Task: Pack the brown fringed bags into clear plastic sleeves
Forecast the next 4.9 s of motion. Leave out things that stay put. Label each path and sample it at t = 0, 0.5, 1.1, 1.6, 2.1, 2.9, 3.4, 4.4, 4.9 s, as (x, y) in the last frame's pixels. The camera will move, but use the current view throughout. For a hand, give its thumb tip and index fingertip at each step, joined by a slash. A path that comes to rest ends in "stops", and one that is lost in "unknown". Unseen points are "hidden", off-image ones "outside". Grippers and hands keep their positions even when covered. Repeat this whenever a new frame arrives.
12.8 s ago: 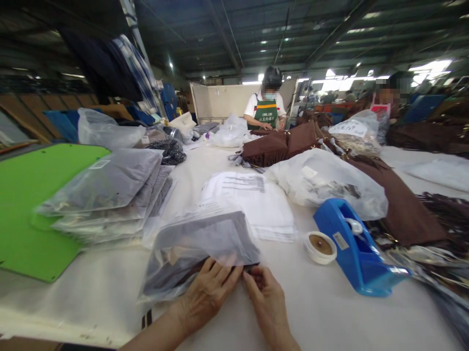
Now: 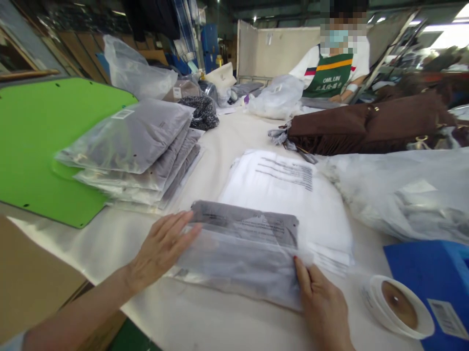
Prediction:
left hand: (181, 238)/(197, 229) (247, 267)/(264, 250) (243, 260)/(261, 250) (244, 261)/(265, 253) (247, 273)/(263, 245) (248, 272)/(263, 243) (236, 262)/(249, 236) unknown
right hand: (298, 269)/(295, 276) (344, 291)/(337, 294) outside outside (290, 291)/(296, 307) (275, 237)/(287, 230) (255, 278)/(254, 254) outside unknown

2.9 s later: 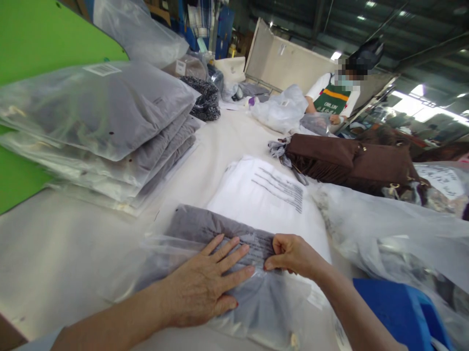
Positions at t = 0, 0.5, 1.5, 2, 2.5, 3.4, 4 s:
brown fringed bag in clear plastic sleeve: (224, 278) (226, 279) hidden hidden (218, 270) (206, 267) (220, 284)
left hand: (233, 304)/(256, 272) (222, 292)/(242, 262) unknown
right hand: (268, 263)/(281, 258) (242, 315)/(245, 285) outside unknown

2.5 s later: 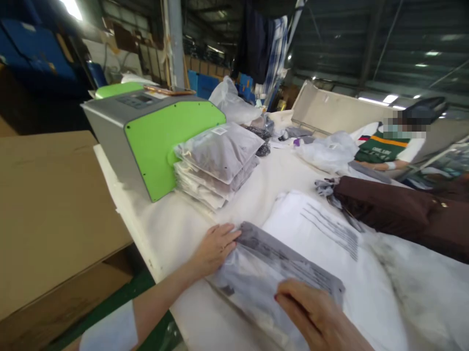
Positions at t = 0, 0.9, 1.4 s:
brown fringed bag in clear plastic sleeve: (275, 283) (265, 277) (279, 294)
right hand: (279, 305)/(281, 319) (265, 238)/(268, 242) (286, 337)/(272, 300)

